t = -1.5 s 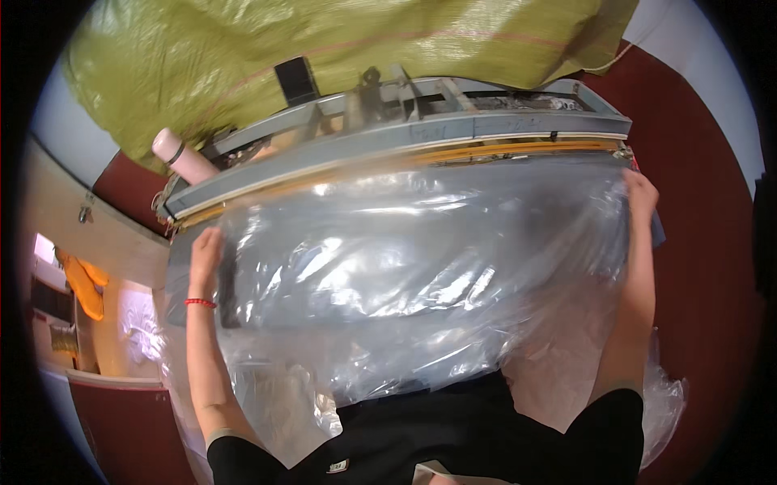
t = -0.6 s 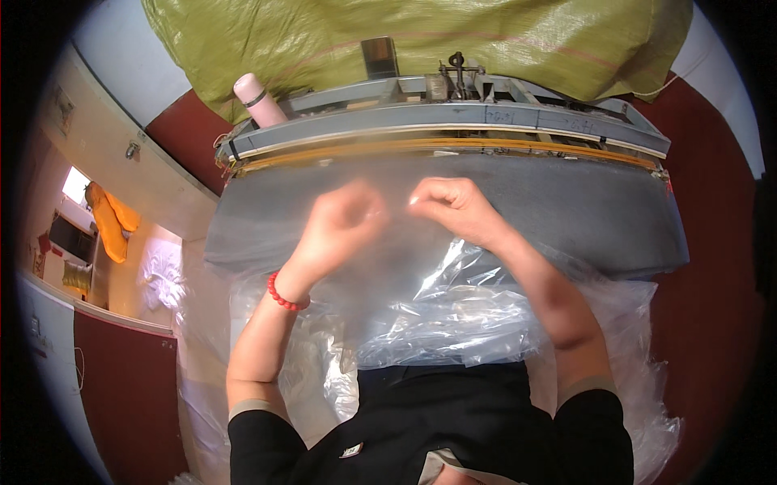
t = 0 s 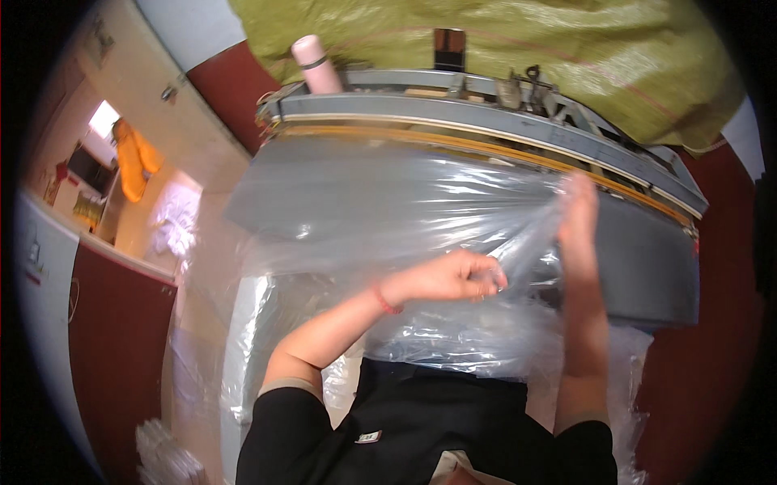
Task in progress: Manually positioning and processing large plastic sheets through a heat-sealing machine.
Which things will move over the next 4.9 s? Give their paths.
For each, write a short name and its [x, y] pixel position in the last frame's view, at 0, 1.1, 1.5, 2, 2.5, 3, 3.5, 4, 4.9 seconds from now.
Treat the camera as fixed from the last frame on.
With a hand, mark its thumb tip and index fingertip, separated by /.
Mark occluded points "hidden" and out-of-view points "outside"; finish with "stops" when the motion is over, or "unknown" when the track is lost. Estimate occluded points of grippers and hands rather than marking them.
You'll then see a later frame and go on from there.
large clear plastic sheet: [449, 249] [439, 280] [447, 272] [454, 300] [459, 294] [485, 286] [514, 253] [514, 250] [429, 251]
left hand: [487, 285]/[497, 274] [330, 232]/[329, 215] [365, 171]/[356, 148] [388, 208]/[385, 191] [398, 182]/[392, 177] [383, 162]/[381, 163] [311, 133]/[311, 139] [301, 134]/[301, 138] [266, 196]/[259, 191]
right hand: [579, 178]/[576, 175] [701, 293]/[702, 297] [699, 292]/[700, 296] [699, 342]/[699, 347] [697, 350]/[697, 353] [711, 327]/[709, 331] [684, 221]/[682, 225] [689, 225]/[687, 227] [535, 175]/[535, 180]

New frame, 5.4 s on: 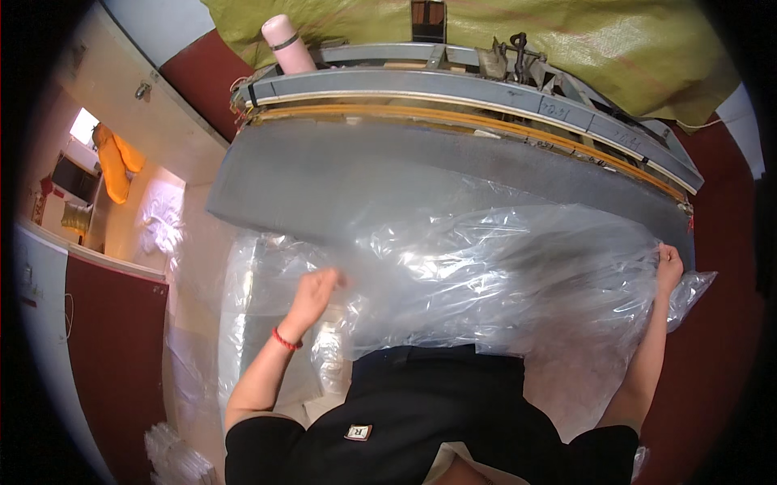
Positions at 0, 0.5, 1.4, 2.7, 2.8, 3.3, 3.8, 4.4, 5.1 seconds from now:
large clear plastic sheet: [486, 279] [478, 278] [477, 280] [474, 251] [474, 251] [486, 276] [463, 278] [432, 237] [430, 233]
left hand: [336, 273]/[347, 281] [315, 232]/[314, 211] [351, 194]/[343, 190] [317, 112]/[324, 116] [316, 114]/[328, 118] [401, 162]/[399, 165] [437, 225]/[431, 216] [177, 181]/[172, 182] [255, 156]/[242, 148]
right hand: [663, 245]/[664, 249] [664, 246]/[664, 250] [663, 243]/[664, 249] [645, 176]/[645, 180] [646, 174]/[643, 179] [669, 299]/[666, 310] [441, 182]/[437, 169] [680, 218]/[676, 217] [682, 238]/[685, 247]

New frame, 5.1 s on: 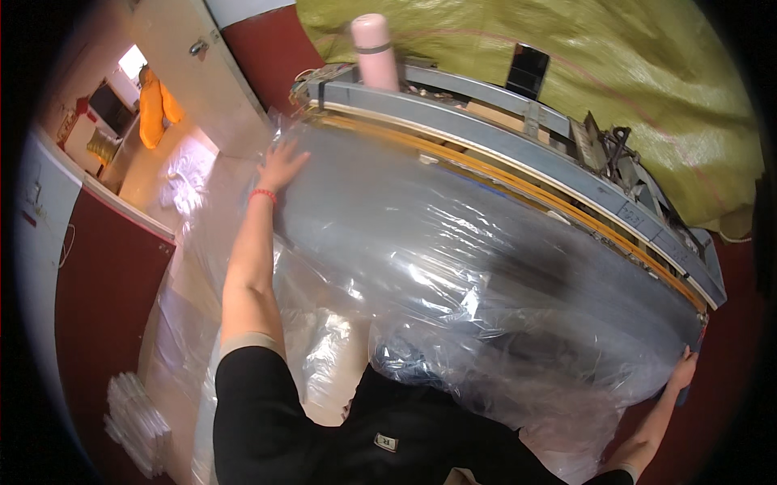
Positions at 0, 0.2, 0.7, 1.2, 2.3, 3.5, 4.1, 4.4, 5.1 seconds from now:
large clear plastic sheet: [461, 279] [461, 282] [495, 368] stops
large clear plastic sheet: [206, 315] [206, 315] [208, 337] [191, 353] [310, 247] [496, 346] [501, 333] [520, 345] [563, 352]
left hand: [309, 157]/[296, 143] [249, 144]/[253, 138] [237, 277]/[236, 275] [263, 331]/[261, 335] [209, 369]/[205, 359] [460, 286]/[471, 271] [489, 271]/[488, 279] [453, 251]/[454, 260] [604, 309]/[622, 235]
right hand: [692, 345]/[691, 353] [708, 350]/[701, 361] [713, 303]/[710, 305] [325, 348]/[290, 289] [546, 256]/[524, 243] [588, 304]/[604, 288] [567, 293]/[563, 295] [580, 278]/[566, 279] [643, 356]/[660, 316]

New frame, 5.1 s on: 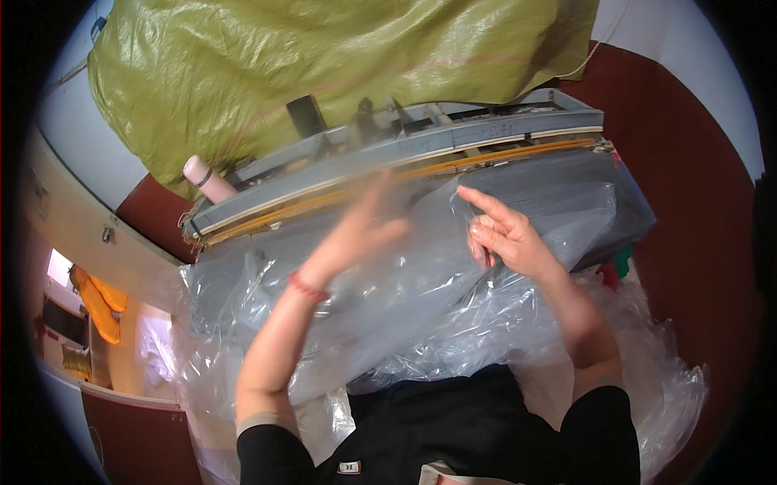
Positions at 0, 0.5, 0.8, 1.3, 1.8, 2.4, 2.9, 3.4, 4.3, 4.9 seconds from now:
large clear plastic sheet: [474, 321] [474, 321] [474, 321] [474, 321] [474, 321] [474, 321] [474, 321] [474, 321] [443, 316] [427, 313]
large clear plastic sheet: [395, 279] [459, 259] [462, 264] [503, 257] [465, 278] [338, 304] [362, 288] [366, 289] [417, 245] [412, 252]
left hand: [406, 228]/[387, 172] [491, 207]/[492, 185] [491, 216]/[494, 195] [434, 265]/[436, 265] [384, 357]/[395, 351] [157, 266]/[154, 267] [216, 304]/[208, 291] [282, 260]/[280, 248] [230, 201]/[237, 201] [240, 229]/[240, 234]
right hand: [478, 229]/[462, 191] [529, 220]/[527, 194] [497, 197]/[494, 200] [599, 187]/[605, 192] [597, 178]/[602, 178] [606, 173]/[612, 175] [609, 174]/[615, 178] [639, 176]/[637, 176] [639, 135]/[641, 143] [579, 142]/[583, 147]

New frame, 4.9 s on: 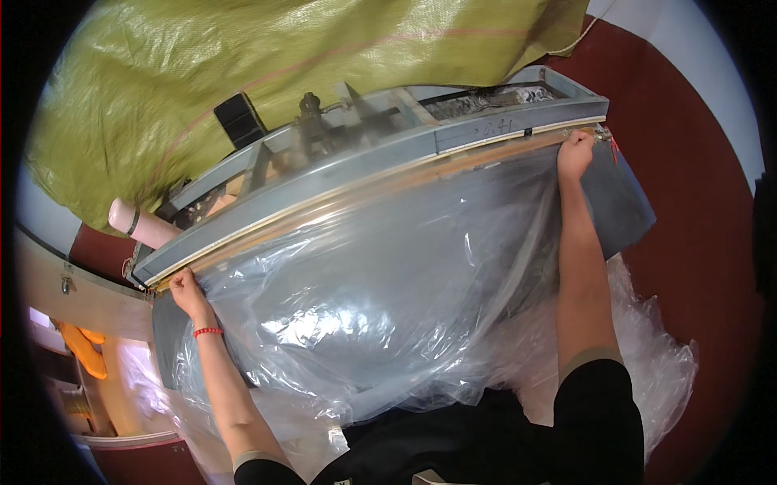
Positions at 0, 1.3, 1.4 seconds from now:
large clear plastic sheet: [407, 321] [448, 330] [450, 331]
large clear plastic sheet: [388, 285] [388, 360] [391, 359]
left hand: [185, 267]/[187, 274] [239, 364]/[223, 349] [244, 366]/[228, 350]
right hand: [576, 130]/[579, 135] [578, 190]/[587, 196] [594, 195]/[602, 202]

